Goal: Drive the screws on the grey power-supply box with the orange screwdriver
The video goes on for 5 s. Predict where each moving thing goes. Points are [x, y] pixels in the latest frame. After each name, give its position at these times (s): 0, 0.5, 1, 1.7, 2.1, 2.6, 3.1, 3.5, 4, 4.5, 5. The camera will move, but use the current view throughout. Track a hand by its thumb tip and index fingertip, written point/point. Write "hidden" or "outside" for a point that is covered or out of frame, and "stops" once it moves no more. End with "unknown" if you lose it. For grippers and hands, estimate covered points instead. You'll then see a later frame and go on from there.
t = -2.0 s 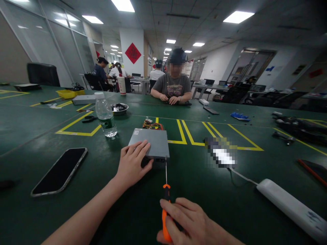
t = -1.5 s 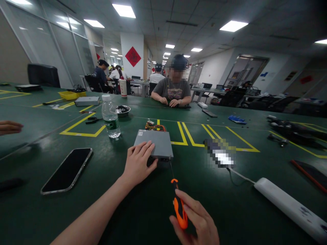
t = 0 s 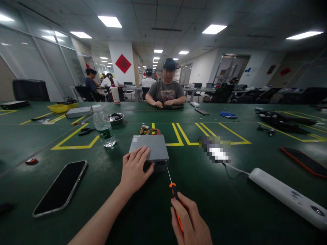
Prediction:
orange and black screwdriver: [174, 191] [177, 190] [178, 190] [175, 191] [174, 191] [167, 195] [165, 190] [165, 189] [158, 192] [154, 191] [154, 193]
right hand: [177, 211]/[172, 199] [178, 206]/[175, 194] [180, 207]/[176, 192] [179, 211]/[174, 198] [177, 209]/[176, 199] [173, 211]/[172, 205] [169, 206]/[167, 199] [170, 207]/[166, 198] [158, 226]/[155, 207] [155, 234]/[147, 214] [153, 233]/[144, 222]

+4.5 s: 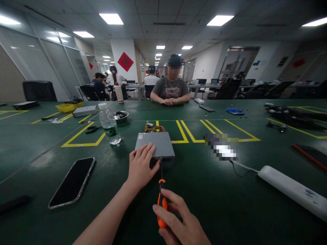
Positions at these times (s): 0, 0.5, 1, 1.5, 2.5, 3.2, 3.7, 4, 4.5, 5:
orange and black screwdriver: [162, 187] [162, 188] [166, 187] [165, 188] [162, 189] [164, 189] [164, 189] [164, 189] [166, 189] [169, 188]
right hand: [165, 228]/[156, 209] [163, 227]/[153, 216] [172, 225]/[160, 217] [169, 234]/[158, 218] [161, 233]/[155, 218] [166, 229]/[162, 217] [162, 232]/[160, 217] [162, 232]/[159, 218] [161, 231]/[167, 218] [166, 233]/[168, 213]

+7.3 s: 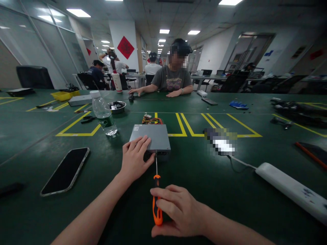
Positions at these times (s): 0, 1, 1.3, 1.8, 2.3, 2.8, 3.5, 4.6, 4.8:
right hand: [156, 235]/[155, 206] [150, 217]/[154, 204] [150, 222]/[147, 200] [159, 211]/[154, 196] [162, 205]/[162, 191] [161, 199]/[161, 182] [157, 189]/[160, 186] [160, 180]/[157, 186] [162, 181]/[157, 188]

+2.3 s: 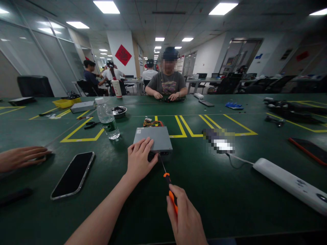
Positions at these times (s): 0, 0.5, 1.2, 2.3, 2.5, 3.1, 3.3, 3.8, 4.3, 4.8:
orange and black screwdriver: [168, 180] [166, 183] [167, 182] [166, 182] [166, 181] [176, 183] [175, 182] [175, 182] [178, 181] [183, 177]
right hand: [169, 200]/[168, 188] [167, 196]/[166, 181] [163, 186]/[165, 184] [165, 177]/[162, 184] [167, 178]/[163, 186] [177, 180]/[171, 186] [176, 180]/[170, 185] [173, 187]/[171, 183] [180, 196]/[178, 180] [186, 197]/[182, 181]

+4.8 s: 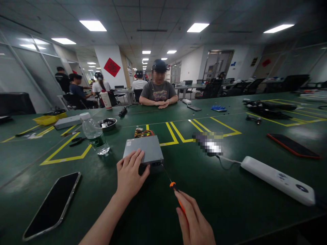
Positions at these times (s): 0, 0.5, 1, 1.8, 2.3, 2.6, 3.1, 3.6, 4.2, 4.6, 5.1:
orange and black screwdriver: [174, 189] [169, 192] [168, 188] [167, 192] [168, 192] [170, 192] [173, 191] [170, 193] [173, 192] [175, 189] [173, 191]
right hand: [179, 209]/[174, 192] [173, 221]/[161, 209] [172, 218]/[164, 202] [173, 227]/[167, 212] [170, 231]/[166, 211] [175, 222]/[171, 209] [179, 214]/[174, 197] [179, 220]/[171, 200] [177, 207]/[174, 198] [180, 205]/[177, 193] [176, 207]/[173, 194]

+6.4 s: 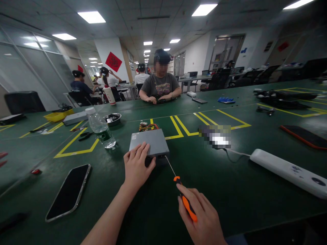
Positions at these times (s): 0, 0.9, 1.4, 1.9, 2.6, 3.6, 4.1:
orange and black screwdriver: [179, 184] [162, 185] [161, 185] stops
right hand: [182, 199]/[175, 186] [162, 206]/[153, 200] [166, 220]/[161, 208] [163, 225]/[159, 213] [162, 227]/[159, 215] [167, 227]/[161, 208] [169, 223]/[159, 206]

